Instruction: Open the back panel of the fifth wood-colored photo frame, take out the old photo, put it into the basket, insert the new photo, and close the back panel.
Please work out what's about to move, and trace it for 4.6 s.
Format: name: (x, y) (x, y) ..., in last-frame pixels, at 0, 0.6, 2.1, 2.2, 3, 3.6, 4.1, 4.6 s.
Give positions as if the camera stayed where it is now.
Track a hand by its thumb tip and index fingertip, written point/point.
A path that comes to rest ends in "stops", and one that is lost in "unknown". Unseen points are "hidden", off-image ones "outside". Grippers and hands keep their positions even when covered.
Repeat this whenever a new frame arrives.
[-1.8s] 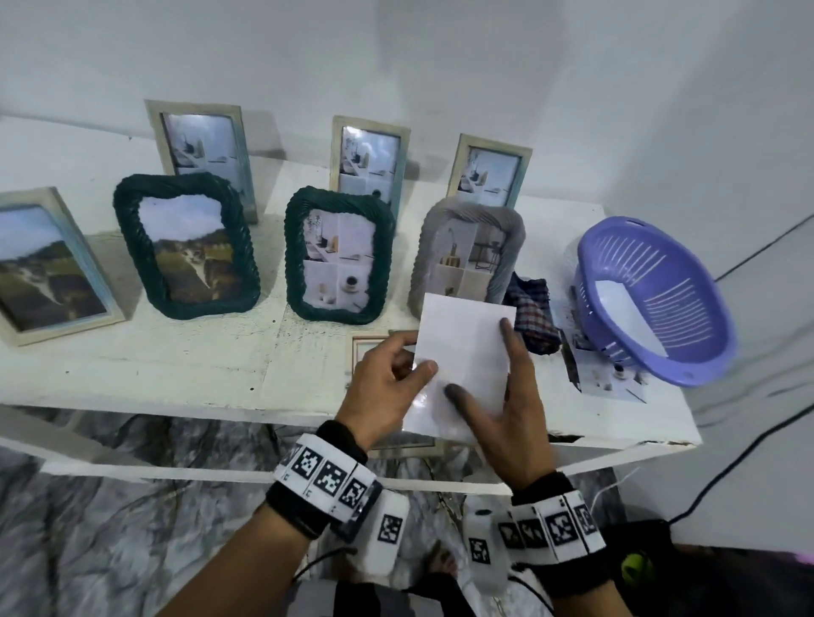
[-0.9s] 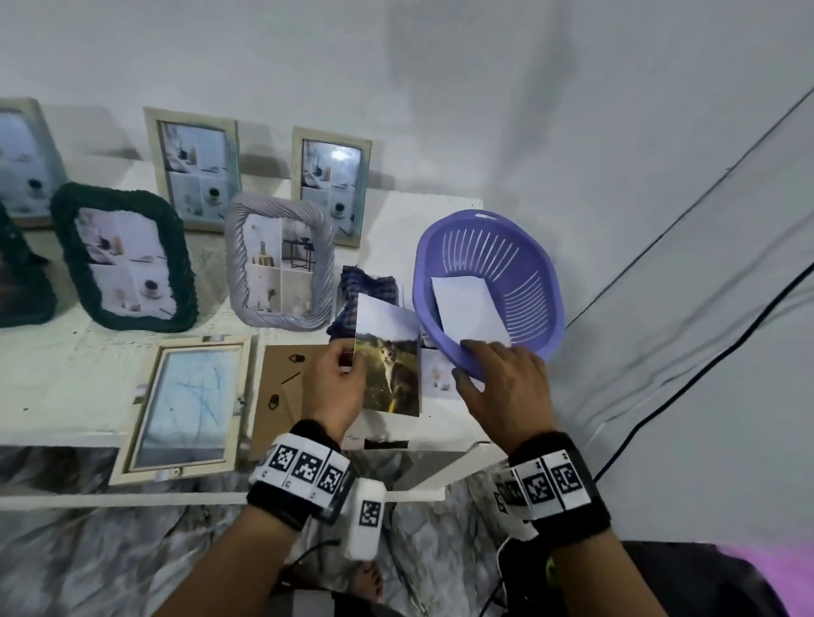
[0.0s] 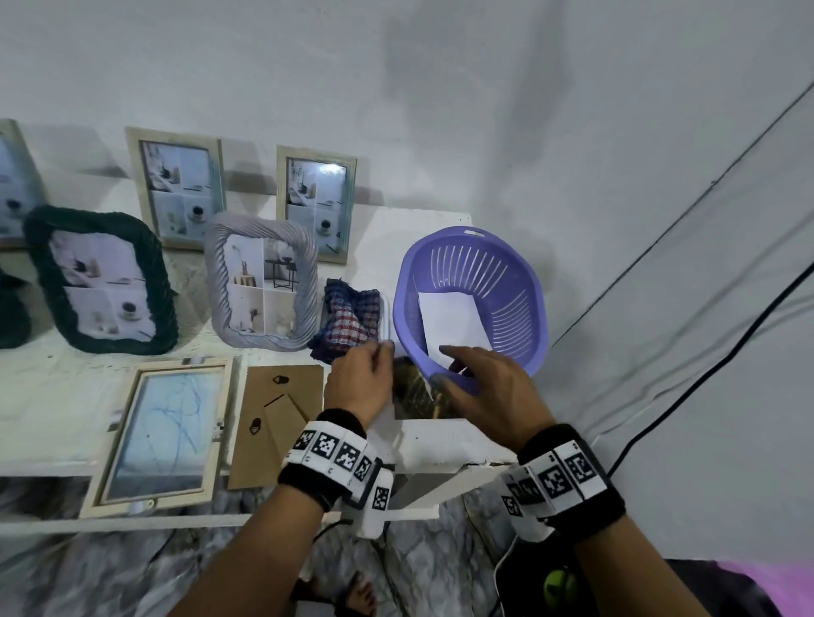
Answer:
cat photo with white back: (454, 327) (458, 334) (171, 395) (164, 416) (149, 437) (155, 433) stops
brown back panel: (276, 425) (276, 425) (276, 425) (276, 425) (276, 425) (276, 425) (270, 424) (222, 421)
left hand: (390, 339)/(389, 369) (410, 339)/(399, 314) (144, 406)/(144, 392) (124, 421)/(125, 409) (92, 432)/(127, 397) (92, 433)/(124, 395) (106, 450)/(120, 392) (90, 442)/(117, 396)
right hand: (437, 377)/(441, 351) (445, 331)/(436, 283) (226, 394)/(225, 359) (222, 410)/(216, 377) (199, 423)/(219, 390) (179, 433)/(221, 402) (253, 426)/(293, 394) (208, 426)/(245, 401)

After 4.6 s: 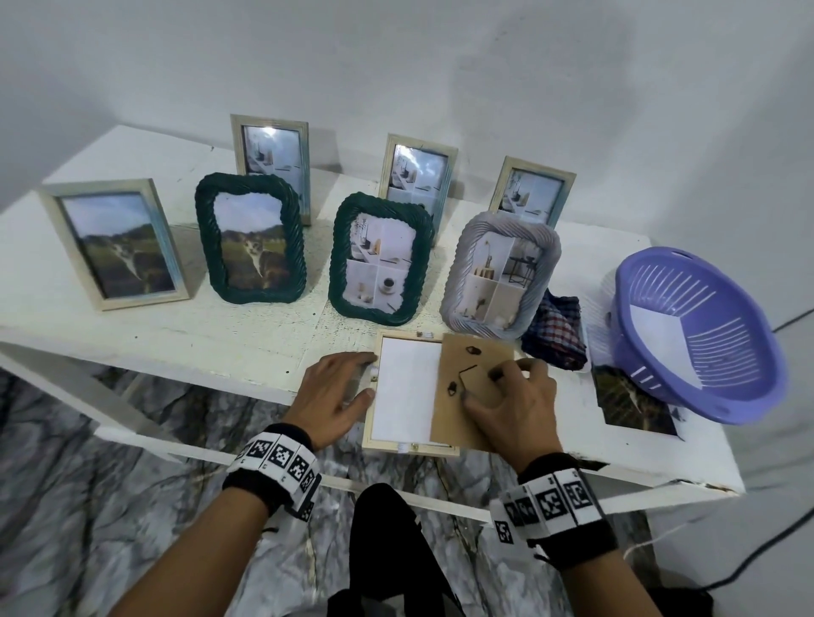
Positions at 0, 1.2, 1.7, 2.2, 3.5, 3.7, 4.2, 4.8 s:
brown back panel: (473, 392) (412, 390) stops
left hand: (369, 388)/(373, 356) (386, 398)/(381, 354) stops
right hand: (462, 394)/(487, 379) (460, 397)/(446, 377) (455, 399)/(443, 388) (444, 391)/(445, 386) (442, 383)/(442, 360) (435, 361)/(438, 337) (443, 364)/(430, 340) (421, 392)/(428, 340)

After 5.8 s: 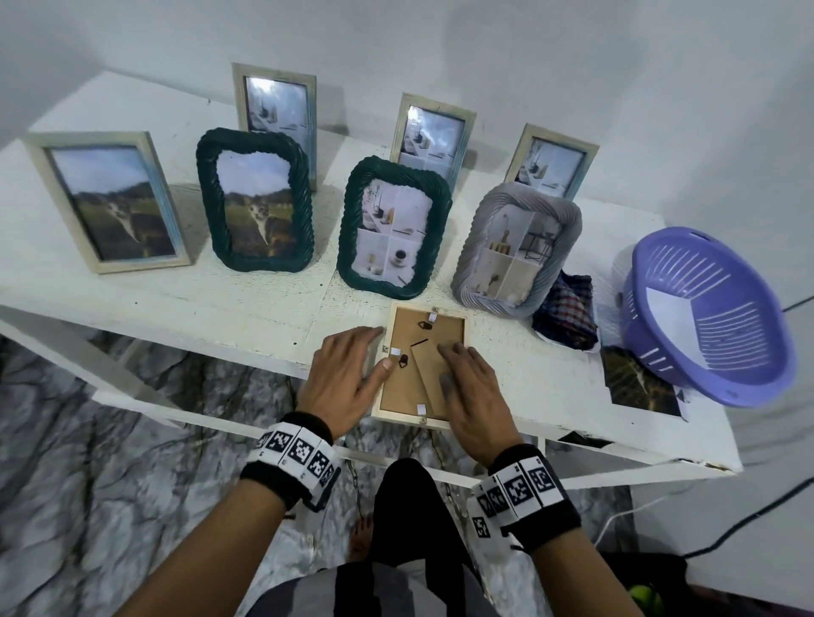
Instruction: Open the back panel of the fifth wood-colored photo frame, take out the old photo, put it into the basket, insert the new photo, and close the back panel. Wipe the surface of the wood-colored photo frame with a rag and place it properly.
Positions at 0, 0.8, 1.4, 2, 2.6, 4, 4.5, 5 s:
cat photo with white back: hidden (491, 365) (470, 370) (462, 363) (456, 369) (467, 363) (466, 362) (466, 374)
wood-colored photo frame: (421, 365) (494, 365) (472, 371) (463, 363) (463, 367) (470, 372) stops
plaid rag: (567, 310) (567, 310) (567, 310) (560, 293) (492, 335) (472, 387) (465, 384) (500, 350)
left hand: (386, 360)/(380, 336) (466, 342)/(486, 355) (439, 327)/(441, 312) (429, 324)/(430, 305) (433, 329)/(426, 302) stops
right hand: (444, 376)/(440, 350) (515, 341)/(514, 335) (543, 367)/(531, 353) (565, 299)/(576, 293) (489, 356)/(495, 349) (494, 404)/(479, 386) (482, 400)/(462, 383) (515, 369)/(503, 361)

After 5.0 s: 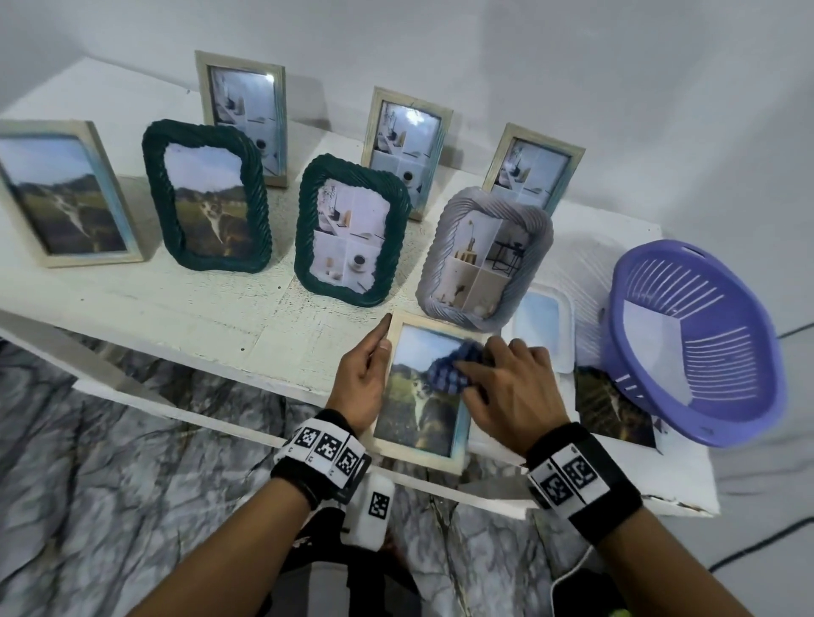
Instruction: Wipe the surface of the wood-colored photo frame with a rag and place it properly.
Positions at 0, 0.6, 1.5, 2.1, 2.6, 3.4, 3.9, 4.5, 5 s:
wood-colored photo frame: (422, 391) (419, 392) (420, 390) (420, 394) (418, 396) (420, 390) (420, 387) (423, 366) (398, 355)
plaid rag: (455, 369) (440, 392) (452, 382) (407, 393) (409, 377) (541, 312) (552, 322) stops
left hand: (385, 344)/(386, 316) (384, 344)/(386, 317) (385, 342)/(387, 316) (385, 343)/(391, 318) (382, 341)/(387, 317) (381, 341)/(385, 316) (381, 337)/(387, 314) (429, 326)/(431, 319) (401, 317)/(419, 332)
right hand: (468, 390)/(461, 379) (453, 417)/(439, 407) (466, 402)/(454, 401) (427, 420)/(408, 402) (427, 407)/(410, 391) (557, 310)/(564, 304) (506, 347)/(503, 348) (438, 365)/(430, 338) (440, 371)/(435, 358)

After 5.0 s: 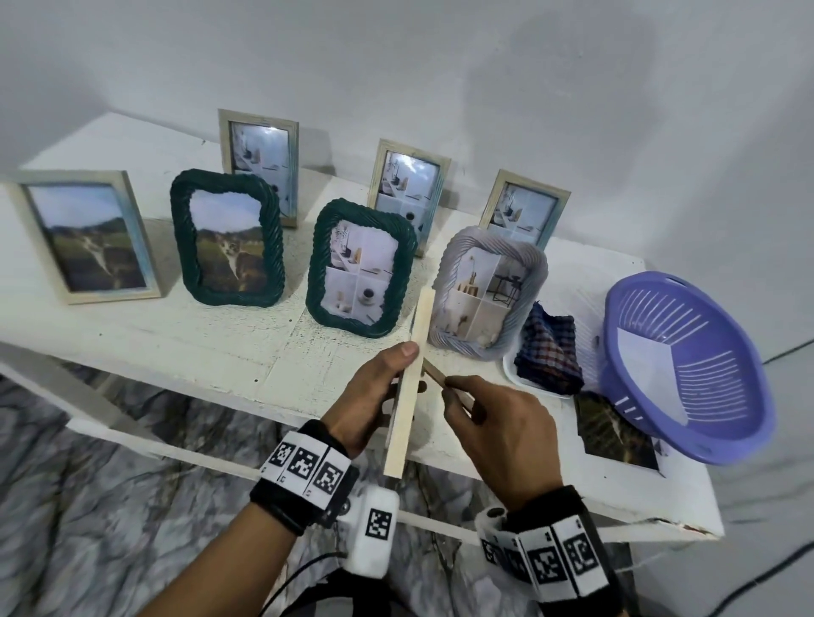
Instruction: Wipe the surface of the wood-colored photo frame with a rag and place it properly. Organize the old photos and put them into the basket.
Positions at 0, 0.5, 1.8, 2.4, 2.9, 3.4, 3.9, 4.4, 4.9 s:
cat photo print: (613, 430) (613, 430) (613, 430) (613, 430) (613, 430) (613, 430) (613, 430) (634, 428) (628, 420)
cat photo with white back: hidden (418, 386) (36, 63) (94, 148) (100, 152) (100, 152) hidden hidden hidden
wood-colored photo frame: (410, 382) (420, 388) (46, 68) (100, 152) (103, 153) (103, 153) hidden hidden hidden
purple plastic basket: (687, 365) (687, 365) (687, 365) (687, 365) (687, 365) (687, 365) (687, 365) (717, 361) (726, 358)
left hand: (416, 344)/(428, 360) (342, 312)/(394, 340) outside/(42, 48) (50, 82)/(100, 134) outside/(2, 8) (360, 152)/(370, 159) (578, 399)/(571, 396) (614, 429)/(611, 383) (626, 395)/(620, 357)
right hand: (450, 396)/(445, 384) (467, 357)/(439, 373) (71, 7)/(87, 23) (119, 103)/(132, 99) (109, 7)/outside (408, 144)/(406, 115) (633, 406)/(644, 364) (717, 429)/(698, 392) (747, 418)/(723, 379)

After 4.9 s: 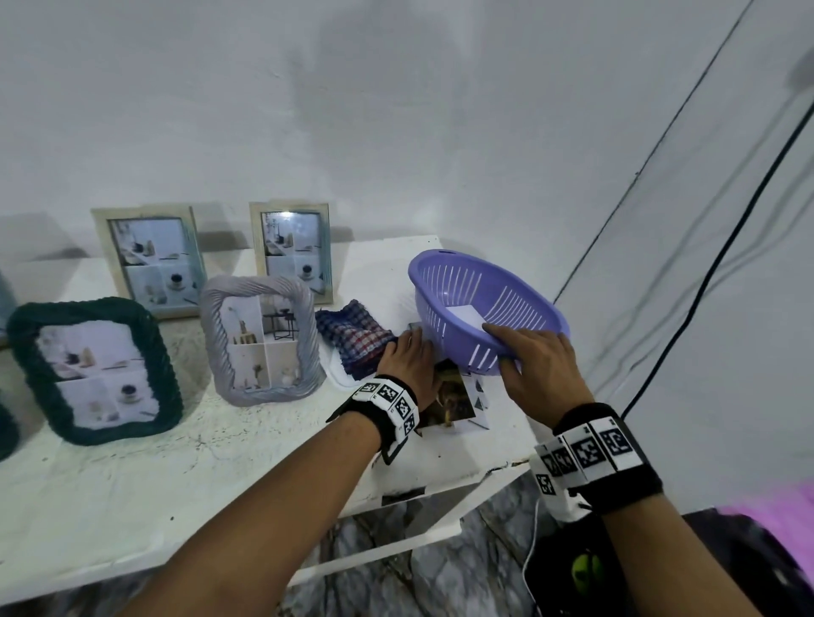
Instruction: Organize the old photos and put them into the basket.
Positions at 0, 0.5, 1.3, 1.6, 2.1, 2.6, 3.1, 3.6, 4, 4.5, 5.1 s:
cat photo print: (446, 392) (437, 412) (398, 478) (396, 484) (381, 500) (353, 400) (343, 415) (349, 409) (458, 322) (463, 348) (457, 335)
purple plastic basket: (487, 309) (492, 306) (474, 337) (473, 338) (473, 338) (473, 338) (473, 338) (473, 338) (473, 338) (474, 337) (463, 322)
left hand: (439, 369)/(428, 336) (444, 388)/(436, 355) (421, 455)/(409, 405) (407, 458)/(405, 409) (370, 447)/(347, 398) (322, 400)/(322, 367) (321, 411)/(315, 385) (331, 416)/(325, 383) (389, 355)/(390, 348) (413, 354)/(408, 338) (397, 333)/(404, 321)
right hand: (505, 358)/(487, 330) (520, 344)/(500, 322) (485, 425)/(485, 406) (449, 495)/(452, 508) (417, 512)/(411, 490) (378, 425)/(391, 406) (359, 437)/(363, 412) (374, 425)/(369, 408) (480, 328)/(481, 313) (521, 322)/(529, 312) (532, 338)/(527, 316)

